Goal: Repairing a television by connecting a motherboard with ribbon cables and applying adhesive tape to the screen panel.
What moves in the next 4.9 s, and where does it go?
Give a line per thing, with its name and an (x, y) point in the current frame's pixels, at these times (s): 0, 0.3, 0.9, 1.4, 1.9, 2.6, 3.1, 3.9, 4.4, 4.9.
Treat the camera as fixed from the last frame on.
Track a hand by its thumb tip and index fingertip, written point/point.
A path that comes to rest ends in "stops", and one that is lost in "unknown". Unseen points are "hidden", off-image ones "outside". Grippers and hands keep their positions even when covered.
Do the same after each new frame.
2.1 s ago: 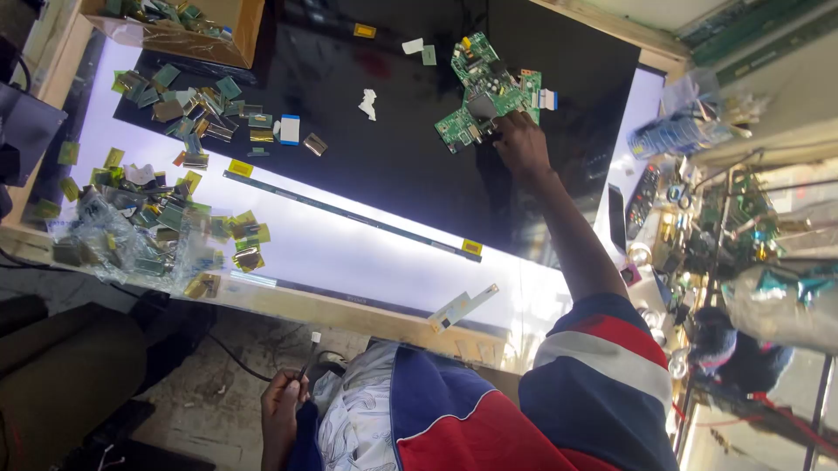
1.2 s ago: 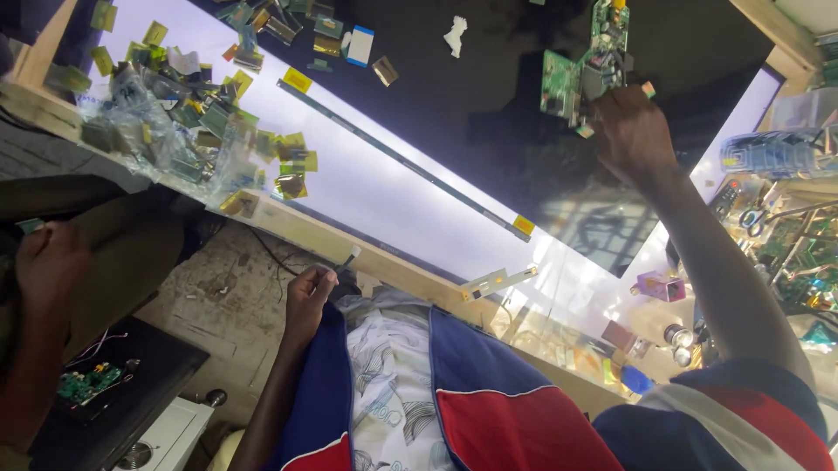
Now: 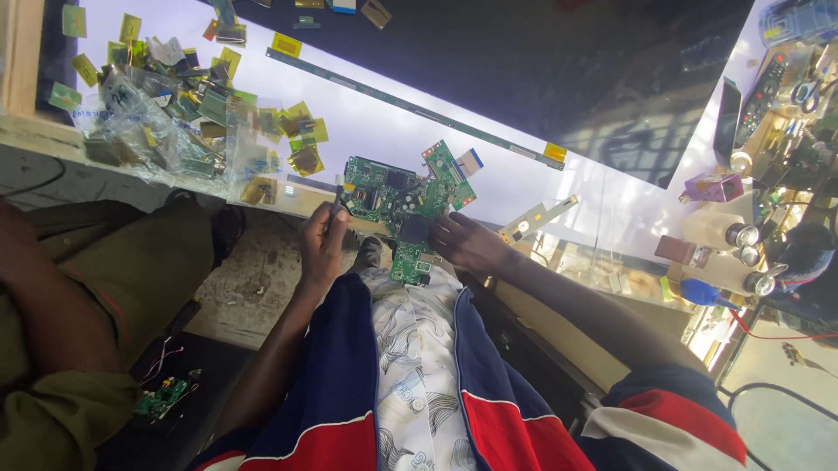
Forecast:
green TV motherboard with attached small board and ribbon cable: (409, 209) (411, 205) (409, 194) (410, 187) (406, 176) (409, 175) (409, 171) (407, 162) stops
black power cable with white connector: (338, 194) (317, 166) (372, 110) (388, 115) (377, 98) (424, 100) (427, 101) (416, 97) stops
left hand: (337, 209)/(349, 224) (325, 188)/(337, 193) (368, 117)/(377, 127) (379, 124)/(391, 125) (365, 107)/(383, 108) (419, 109)/(422, 107) (421, 108)/(422, 106) (410, 109)/(420, 103) stops
right hand: (438, 243)/(432, 241) (468, 194)/(486, 175) (457, 172)/(465, 166) (455, 159)/(461, 158) (452, 147)/(447, 138) (435, 129)/(434, 135) (435, 130)/(430, 138) (436, 118)/(428, 128) (433, 114)/(425, 124) (429, 115)/(423, 121)

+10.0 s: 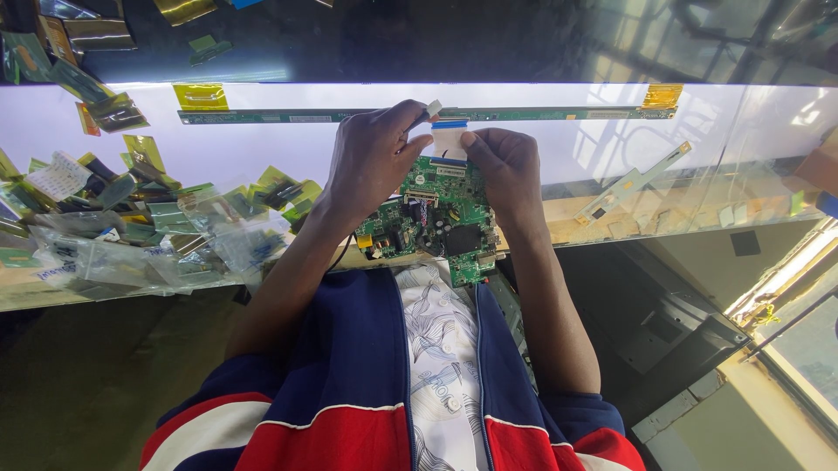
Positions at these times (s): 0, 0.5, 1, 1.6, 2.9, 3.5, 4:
black power cable with white connector: (429, 111) (429, 111) (428, 111) (429, 110) (428, 108) (433, 107) (436, 92)
left hand: (424, 133)/(429, 122) (425, 135)/(429, 123) (423, 133)/(429, 121) (422, 133)/(430, 123) (421, 127)/(428, 120) (433, 123)/(434, 121) (450, 112)/(429, 112)

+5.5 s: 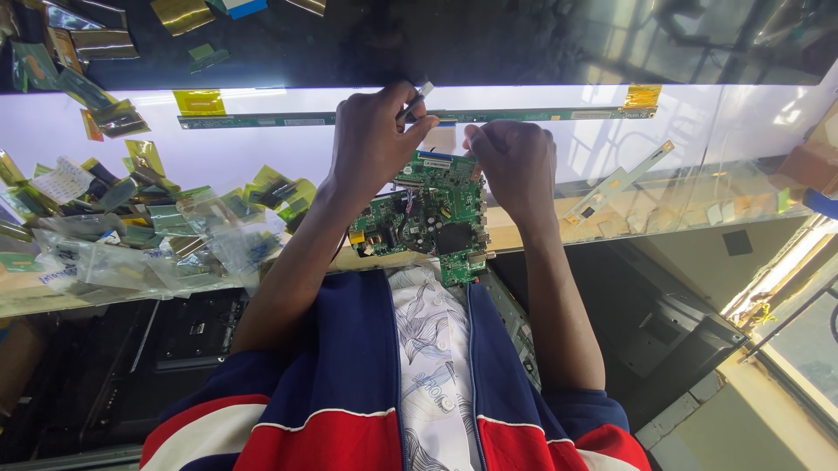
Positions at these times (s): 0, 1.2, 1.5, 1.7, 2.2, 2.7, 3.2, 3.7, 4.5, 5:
black power cable with white connector: (422, 94) (419, 95) (401, 116) (362, 188) (362, 309) (359, 284) (360, 272) stops
left hand: (440, 119)/(419, 116) (439, 124)/(418, 117) (412, 129)/(408, 145) (367, 199)/(379, 212) (354, 310)/(368, 310) (357, 292)/(350, 288) (358, 279)/(355, 282) stops
right hand: (470, 126)/(465, 152) (449, 115)/(478, 144) (462, 126)/(496, 173) (485, 164)/(499, 201) (490, 236)/(503, 251) (496, 234)/(514, 244) (478, 221)/(494, 214) stops

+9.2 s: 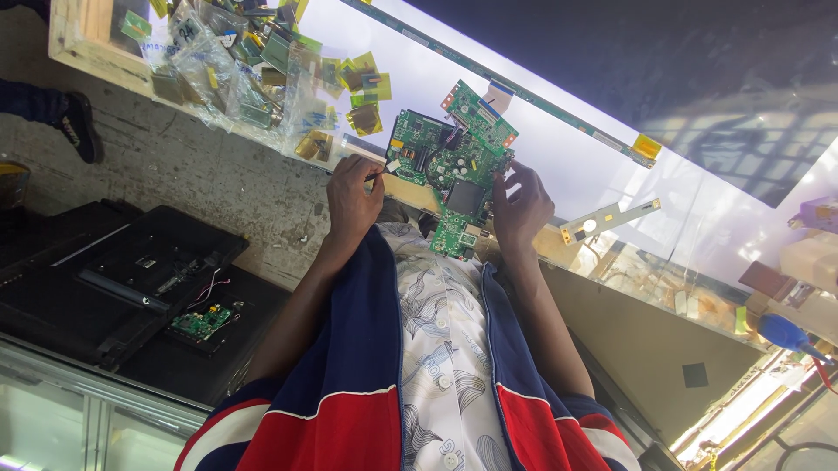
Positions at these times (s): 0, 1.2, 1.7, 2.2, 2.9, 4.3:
green TV motherboard with attached small board and ribbon cable: (450, 165) (450, 165) (450, 165) (450, 165) (450, 165) (451, 185)
right hand: (501, 174)/(510, 165) (497, 177)/(511, 151) (497, 177)/(510, 153) (498, 177)/(509, 154) (497, 184)/(514, 158) (460, 271)/(465, 263)

